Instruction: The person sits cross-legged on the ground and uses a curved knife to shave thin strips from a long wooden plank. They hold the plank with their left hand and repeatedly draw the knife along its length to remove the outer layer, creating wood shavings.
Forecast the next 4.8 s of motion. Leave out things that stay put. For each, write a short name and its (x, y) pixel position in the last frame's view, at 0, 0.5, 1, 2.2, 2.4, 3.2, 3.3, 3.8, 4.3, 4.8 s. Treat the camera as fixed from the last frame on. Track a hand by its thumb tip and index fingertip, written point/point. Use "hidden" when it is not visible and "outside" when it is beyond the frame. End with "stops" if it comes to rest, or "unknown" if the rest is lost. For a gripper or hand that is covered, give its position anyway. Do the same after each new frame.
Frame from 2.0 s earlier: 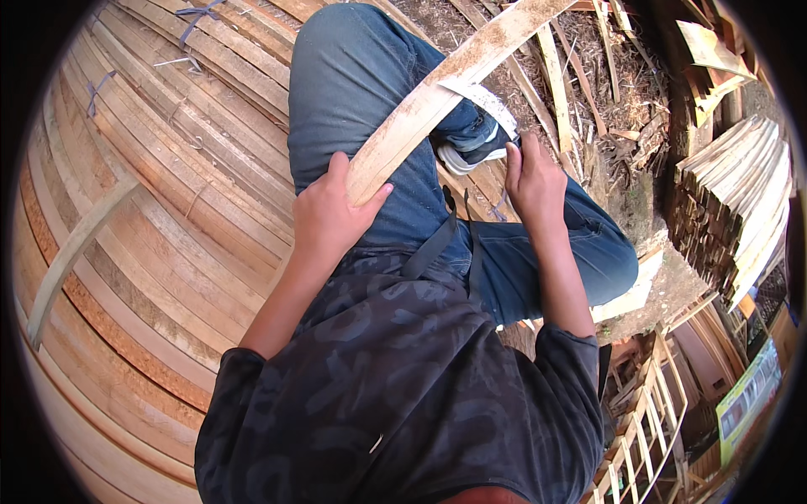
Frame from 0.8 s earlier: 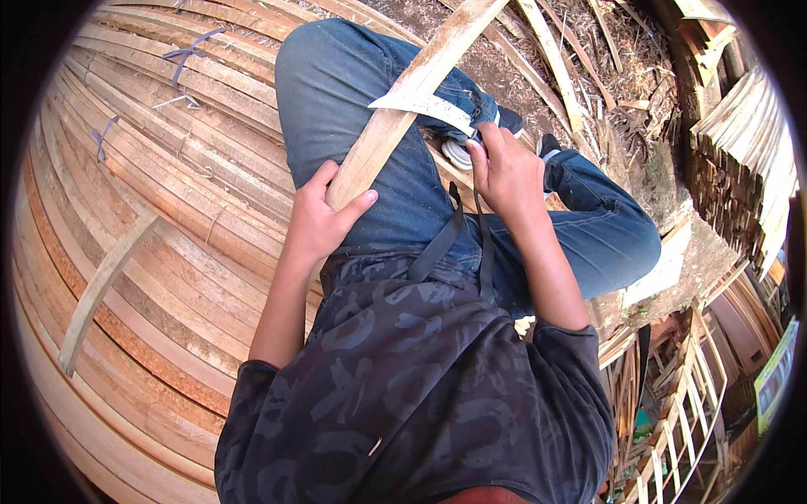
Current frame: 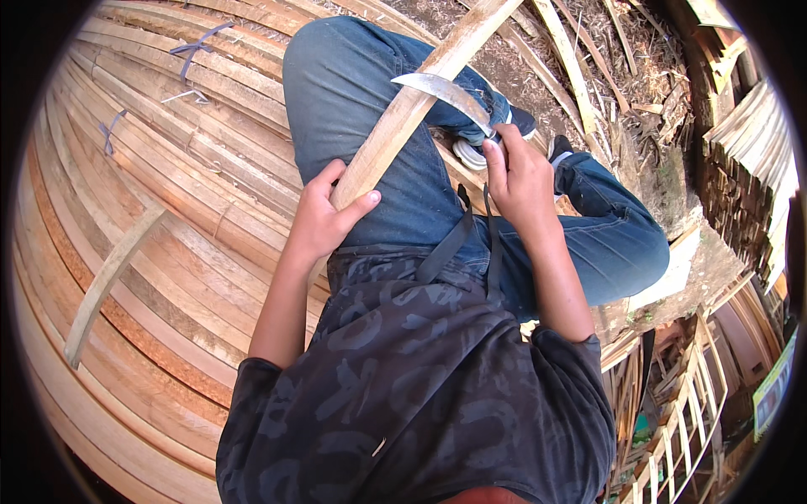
long wooden plank: (416, 96) (418, 93) (424, 88) (423, 94) (427, 91) (431, 89) (430, 87) (437, 85) (435, 100) (444, 90)
curved knife: (467, 103) (444, 118) (652, 93) (485, 100) (452, 121) (632, 81) (662, 101) (460, 112) (467, 133) (634, 78)
left hand: (378, 194)/(355, 195) (379, 192)/(358, 191) (373, 197)/(357, 192) (383, 195)/(349, 192) (387, 194)/(351, 191) (386, 193)/(351, 188) (388, 195)/(352, 189) (383, 199)/(348, 193) (368, 211)/(331, 206) (374, 208)/(336, 207)
right hand: (492, 137)/(501, 131) (476, 146)/(487, 139) (644, 110)/(640, 115) (517, 134)/(527, 132) (479, 157)/(491, 151) (632, 99)/(633, 105) (652, 117)/(650, 120) (480, 147)/(494, 142) (486, 163)/(504, 160) (621, 113)/(624, 121)

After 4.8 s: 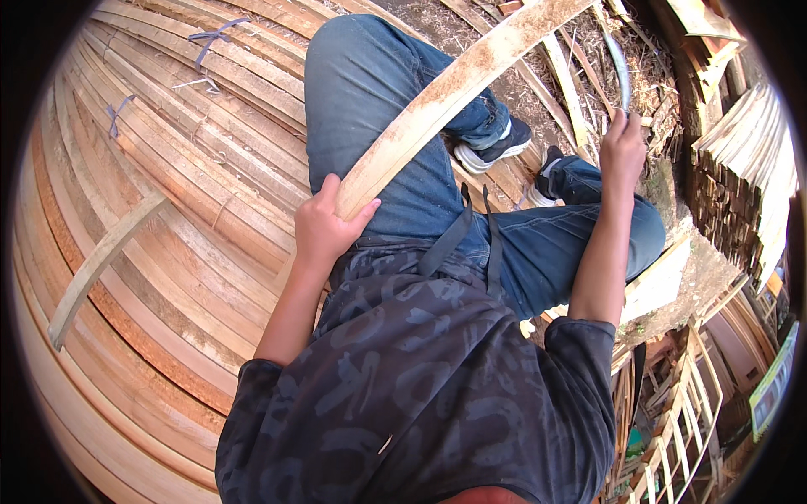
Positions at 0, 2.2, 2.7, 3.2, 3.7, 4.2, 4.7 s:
curved knife: (624, 83) (634, 78) (504, 91) (501, 96) (585, 71) (483, 114) (603, 78)
left hand: (379, 201)/(341, 198) (359, 195)/(339, 191) (368, 194)/(343, 185) (376, 196)/(341, 188) stops
right hand: (613, 115)/(615, 124) (613, 107)/(619, 113) (516, 134)/(524, 135) (515, 135)/(533, 138) (597, 102)/(606, 113) (507, 153)/(517, 146) (598, 114)/(601, 120)

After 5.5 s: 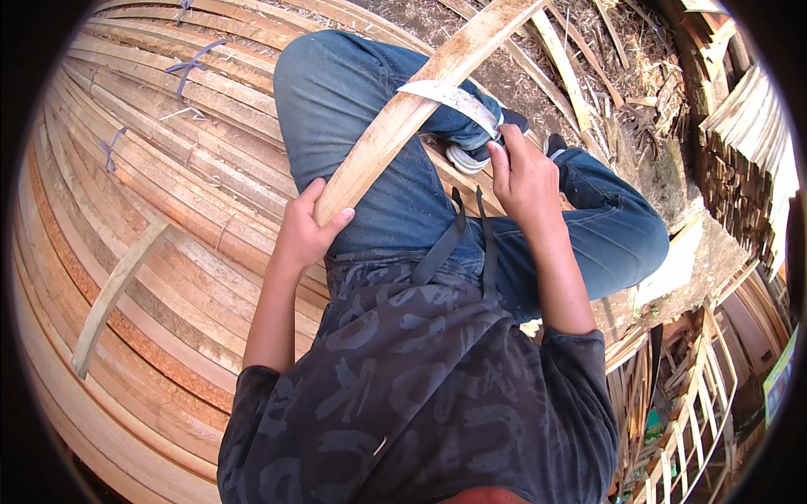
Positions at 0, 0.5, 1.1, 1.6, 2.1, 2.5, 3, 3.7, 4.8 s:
long wooden plank: (416, 102) (411, 94) (416, 101) (428, 99) (428, 87) (433, 84) (416, 89) (422, 75) (427, 83)
curved knife: (469, 105) (579, 44) (463, 96) (482, 107) (583, 43) (637, 114) (475, 96) (694, 93) (481, 95)
left hand: (350, 212)/(333, 200) (350, 208)/(334, 202) (359, 209)/(334, 204) (365, 209)/(330, 205) (368, 206)/(333, 204) (363, 207)/(337, 200) (347, 203)/(337, 200) (347, 202)/(336, 200) (367, 205)/(335, 204)
right hand: (489, 145)/(502, 138) (585, 89)/(588, 92) (492, 136)/(506, 133) (510, 141)/(527, 140) (598, 84)/(606, 86) (632, 145)/(631, 149) (497, 131)/(512, 126) (680, 115)/(677, 120) (510, 123)/(523, 116)

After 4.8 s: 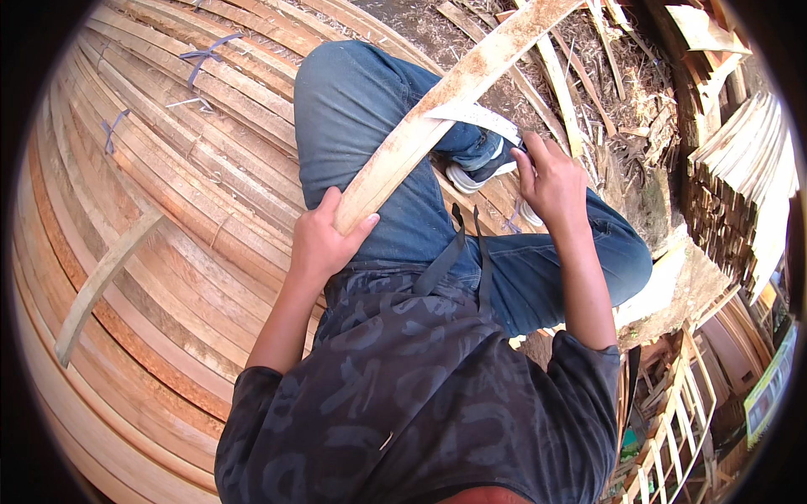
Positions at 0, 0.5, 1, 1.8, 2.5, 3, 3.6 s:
long wooden plank: (441, 103) (452, 95) (437, 102) (453, 102) (447, 103) (465, 100) (447, 93)
curved knife: (492, 121) (684, 129) (485, 116) (665, 125) (498, 117) (698, 127) (503, 105)
left hand: (373, 216)/(340, 212) (371, 216)/(339, 208) (352, 213)/(345, 207) (362, 218)/(345, 208) (373, 216)/(340, 212) (369, 217)/(339, 211) (357, 212)/(348, 203)
right hand: (516, 149)/(528, 144) (671, 155)/(669, 157) (497, 154)/(507, 146) (654, 148)/(644, 156) (511, 142)/(530, 144) (669, 131)/(660, 141) (516, 149)/(525, 140)

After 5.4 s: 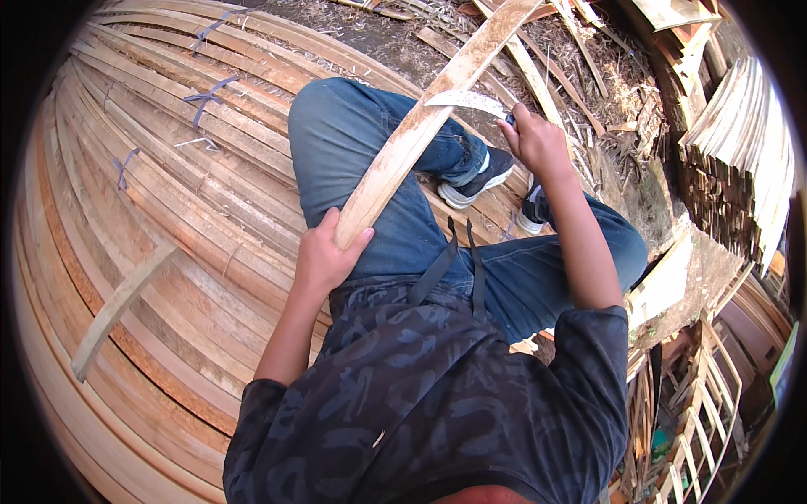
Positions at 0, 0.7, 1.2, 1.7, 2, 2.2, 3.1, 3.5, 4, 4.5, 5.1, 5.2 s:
long wooden plank: (429, 113) (426, 108) (424, 106) (424, 102) (429, 107) (429, 105) (434, 92) (433, 95) (436, 94) (439, 102) (437, 95) (440, 94)
curved knife: (484, 103) (492, 107) (522, 75) (490, 99) (475, 115) (475, 109) (464, 110) (468, 102) (491, 93) (498, 95) (483, 107) (470, 119)
left hand: (367, 232)/(340, 232) (348, 227)/(348, 224) (349, 228)/(345, 224) (362, 232)/(341, 226) (362, 232)/(338, 228) (364, 231)/(339, 228) (351, 226)/(344, 218) (340, 221)/(341, 220) (354, 230)/(342, 221) (360, 232)/(333, 226) stops
right hand: (498, 120)/(520, 121) (509, 144)/(518, 140) (543, 107)/(551, 117) (506, 126)/(519, 132) (491, 142)/(508, 145) (491, 131)/(510, 132) (480, 134)/(498, 137) (496, 116)/(512, 120) (511, 119)/(521, 127) (513, 116)/(529, 122) (499, 131)/(513, 139) (483, 143)/(499, 146)

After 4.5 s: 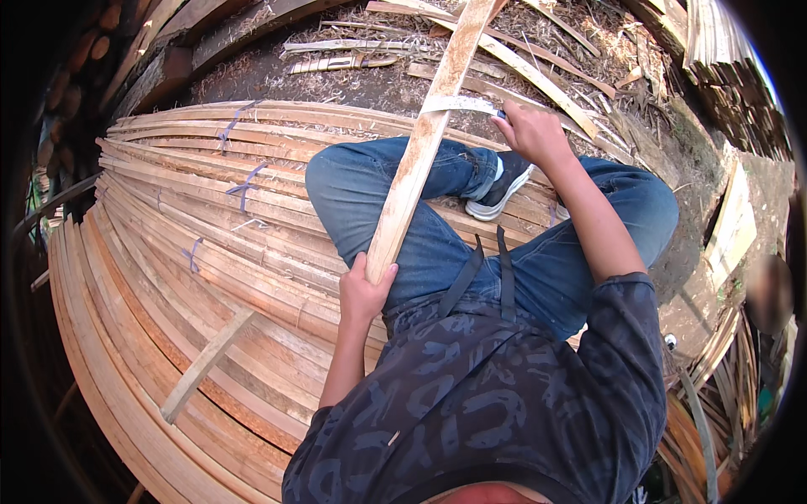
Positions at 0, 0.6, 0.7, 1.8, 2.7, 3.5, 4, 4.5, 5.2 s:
long wooden plank: (427, 132) (424, 127) (425, 125) (420, 123) (420, 113) (423, 132) (421, 120) (423, 132) (438, 153)
curved knife: (474, 105) (461, 123) (454, 137) (461, 121) (477, 50) (456, 120) (479, 42) (512, 54) (472, 166)
left hand: (395, 266)/(373, 267) (398, 264)/(375, 265) (398, 264)/(375, 265) (384, 262)/(382, 258) (402, 259)/(389, 261) (408, 264)/(381, 271) (406, 259)/(379, 269) (398, 268)/(381, 265) (377, 292)/(368, 281)
right hand: (494, 118)/(514, 117) (483, 138)/(502, 139) (473, 154)/(491, 152) (479, 139)/(502, 140) (500, 75)/(508, 75) (484, 129)/(498, 127) (514, 58)/(527, 58) (509, 88)/(522, 97) (494, 200)/(499, 186)

